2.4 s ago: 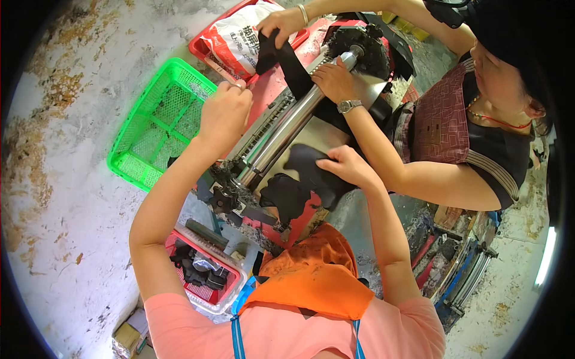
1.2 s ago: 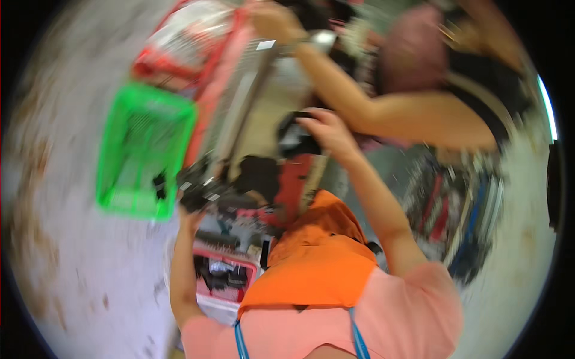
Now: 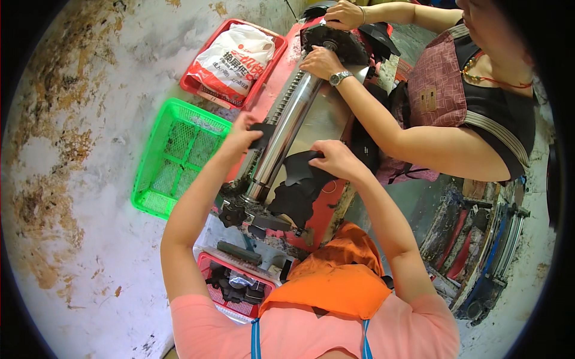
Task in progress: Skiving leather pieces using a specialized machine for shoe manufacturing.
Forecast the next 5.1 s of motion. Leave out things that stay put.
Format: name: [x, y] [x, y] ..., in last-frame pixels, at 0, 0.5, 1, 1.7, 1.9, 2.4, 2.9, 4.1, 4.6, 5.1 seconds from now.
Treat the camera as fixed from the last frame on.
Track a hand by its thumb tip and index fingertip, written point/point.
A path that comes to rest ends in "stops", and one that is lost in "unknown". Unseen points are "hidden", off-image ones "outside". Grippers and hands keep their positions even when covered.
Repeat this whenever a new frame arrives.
stack of black leather pieces: [307, 171] [316, 165] [316, 165] [319, 172] [314, 167] [303, 158] [292, 149] hidden hidden hidden
thin stack of black leather pieces: hidden hidden hidden hidden hidden hidden hidden hidden [244, 160] [280, 173]
left hand: [258, 125]/[259, 125] [251, 125]/[255, 120] [256, 121]/[252, 112] [258, 139]/[258, 137] [237, 128]/[239, 117] [269, 136]/[267, 137] [262, 138]/[264, 140] [247, 157]/[248, 150] [231, 186]/[216, 157] [266, 183]/[289, 150]
right hand: [310, 159]/[315, 154] [314, 151]/[320, 149] [308, 147]/[321, 148] [311, 150]/[324, 153] [313, 141]/[324, 148] [312, 124]/[317, 127] [304, 129]/[312, 125] [306, 206]/[306, 183] [271, 159]/[257, 147] [263, 192]/[263, 135]

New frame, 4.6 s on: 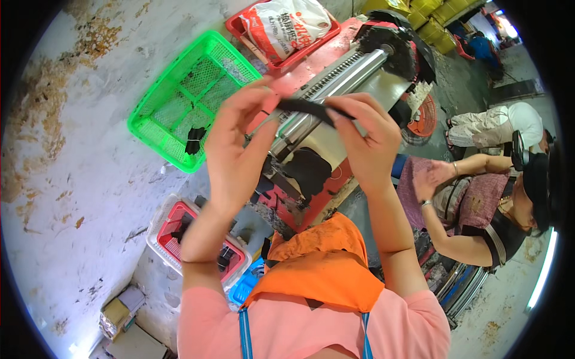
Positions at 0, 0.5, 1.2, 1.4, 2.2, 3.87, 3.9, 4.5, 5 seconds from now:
thin stack of black leather pieces: [307, 109] [327, 138] [344, 166] hidden hidden hidden hidden hidden hidden
thick bundle of black leather pieces: hidden hidden hidden hidden hidden hidden hidden [233, 159] [249, 173]
left hand: [281, 130]/[277, 94] [310, 142]/[342, 121] [329, 158]/[341, 143] [313, 155]/[330, 137] [302, 156]/[324, 152] [268, 94]/[269, 85] [260, 91]/[261, 82] [222, 177]/[221, 169] [272, 205]/[272, 200]
right hand: [332, 119]/[329, 102] [307, 149]/[327, 97] [379, 99]/[370, 79] [312, 192]/[324, 147] [302, 157]/[326, 114] [305, 142]/[307, 131] [293, 143]/[294, 128] [311, 91]/[319, 86] [312, 175]/[319, 160]

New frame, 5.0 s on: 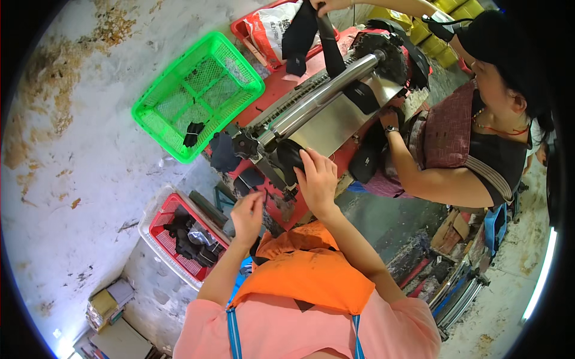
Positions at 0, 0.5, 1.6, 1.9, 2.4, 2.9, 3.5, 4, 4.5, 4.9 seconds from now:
stack of black leather pieces: [291, 154] [314, 148] [322, 154] [320, 150] [322, 152] [324, 155] [318, 154] [320, 152] [323, 153] hidden
left hand: [258, 198]/[259, 192] [232, 159]/[233, 147] [291, 107]/[294, 104] [285, 104]/[291, 102] [286, 109]/[290, 106] [283, 95]/[289, 90] [287, 108]/[291, 104] [282, 91]/[288, 87] [282, 106]/[289, 103] [280, 104]/[286, 101]
right hand: [298, 170]/[305, 155] [325, 143]/[322, 136] [324, 137]/[327, 138] [321, 132]/[328, 135] [324, 137]/[331, 135] [326, 137]/[332, 138] [318, 135]/[329, 137] [322, 134]/[332, 139] [324, 135]/[332, 132] [300, 165]/[310, 153]

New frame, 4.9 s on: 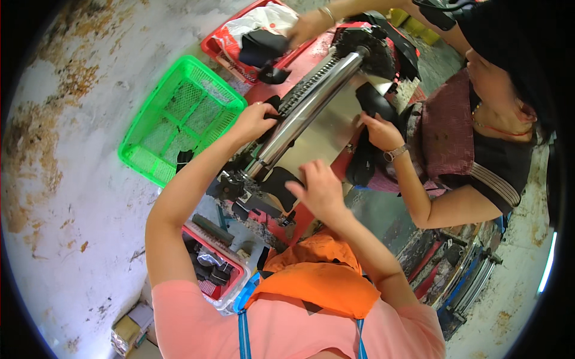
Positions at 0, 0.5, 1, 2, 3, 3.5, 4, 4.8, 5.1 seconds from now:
stack of black leather pieces: [280, 186] [295, 176] [287, 148] [313, 174] [306, 166] [306, 169] [312, 168] [319, 176] [313, 172]
left hand: [268, 121]/[273, 116] [226, 188]/[223, 174] [270, 117]/[291, 97] [266, 117]/[270, 115] [259, 110]/[261, 104] [272, 130]/[271, 128] [269, 114]/[275, 108] [254, 115]/[255, 108] [242, 108]/[252, 99]
right hand: [295, 185]/[305, 171] [310, 175]/[309, 161] [292, 158]/[292, 148] [314, 162]/[316, 157] [312, 152]/[318, 151] [308, 151]/[320, 154] [315, 154]/[323, 154] [320, 155]/[328, 157] [320, 160]/[323, 155]

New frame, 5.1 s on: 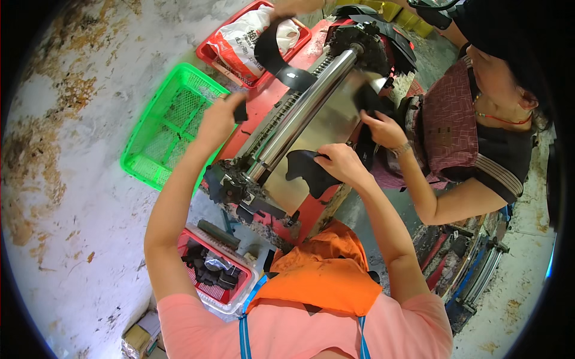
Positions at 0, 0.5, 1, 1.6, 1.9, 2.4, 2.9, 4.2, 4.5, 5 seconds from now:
stack of black leather pieces: [312, 171] [299, 160] [307, 163] [296, 144] [245, 122] hidden hidden hidden hidden hidden
thick bundle of black leather pieces: [214, 182] hidden hidden hidden hidden [215, 176] hidden [228, 178] [214, 198] [254, 262]
white rubber band: hidden hidden hidden hidden hidden hidden hidden hidden [318, 221] [256, 241]
left hand: [237, 113]/[246, 104] [258, 125]/[266, 119] [264, 128]/[267, 123] [261, 125]/[263, 123] [227, 122]/[232, 112] [221, 186]/[221, 174] [243, 150]/[241, 144] [237, 180]/[226, 178] [207, 201]/[213, 191] [262, 261]/[265, 231]
right hand: [318, 159]/[321, 154] [306, 152]/[314, 148] [309, 147]/[322, 152] [324, 127]/[328, 125] [326, 185]/[326, 180] [339, 186]/[339, 187] [346, 203]/[347, 205] [321, 226]/[320, 231] [315, 223]/[307, 214] [264, 270]/[230, 231]

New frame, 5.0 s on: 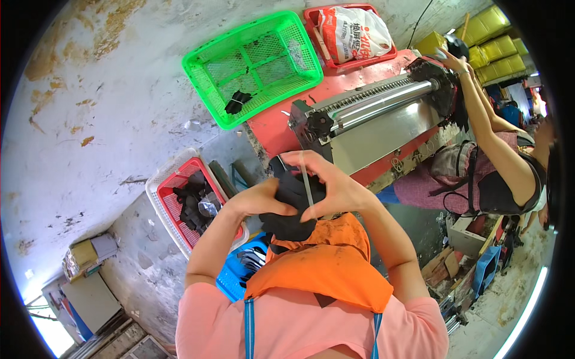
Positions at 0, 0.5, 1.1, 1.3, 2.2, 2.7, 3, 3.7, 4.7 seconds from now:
thick bundle of black leather pieces: [292, 205] [268, 183] [227, 90] [234, 89] stops
small bundle of black leather pieces: [279, 165] [279, 165] [279, 165] [279, 165] [279, 183] [250, 174] [298, 205] [334, 204] [323, 203]
white rubber band: [306, 184] [271, 190] [227, 88] [235, 87] [235, 87] [235, 87] [235, 87] [235, 87] hidden
left hand: [293, 211]/[302, 187] [255, 194]/[266, 178] [229, 98]/[221, 94] [281, 158]/[273, 140] [275, 182]/[273, 177] [237, 175]/[242, 169] [293, 201]/[288, 184] [325, 206]/[326, 208] [322, 206]/[311, 192]
right hand: [303, 216]/[286, 162] [295, 180]/[297, 176] [240, 297]/[224, 279] [288, 326]/[261, 325] [290, 196]/[287, 191] [296, 237]/[297, 235] [323, 210]/[322, 197] [333, 215]/[340, 197] [334, 202]/[330, 198]

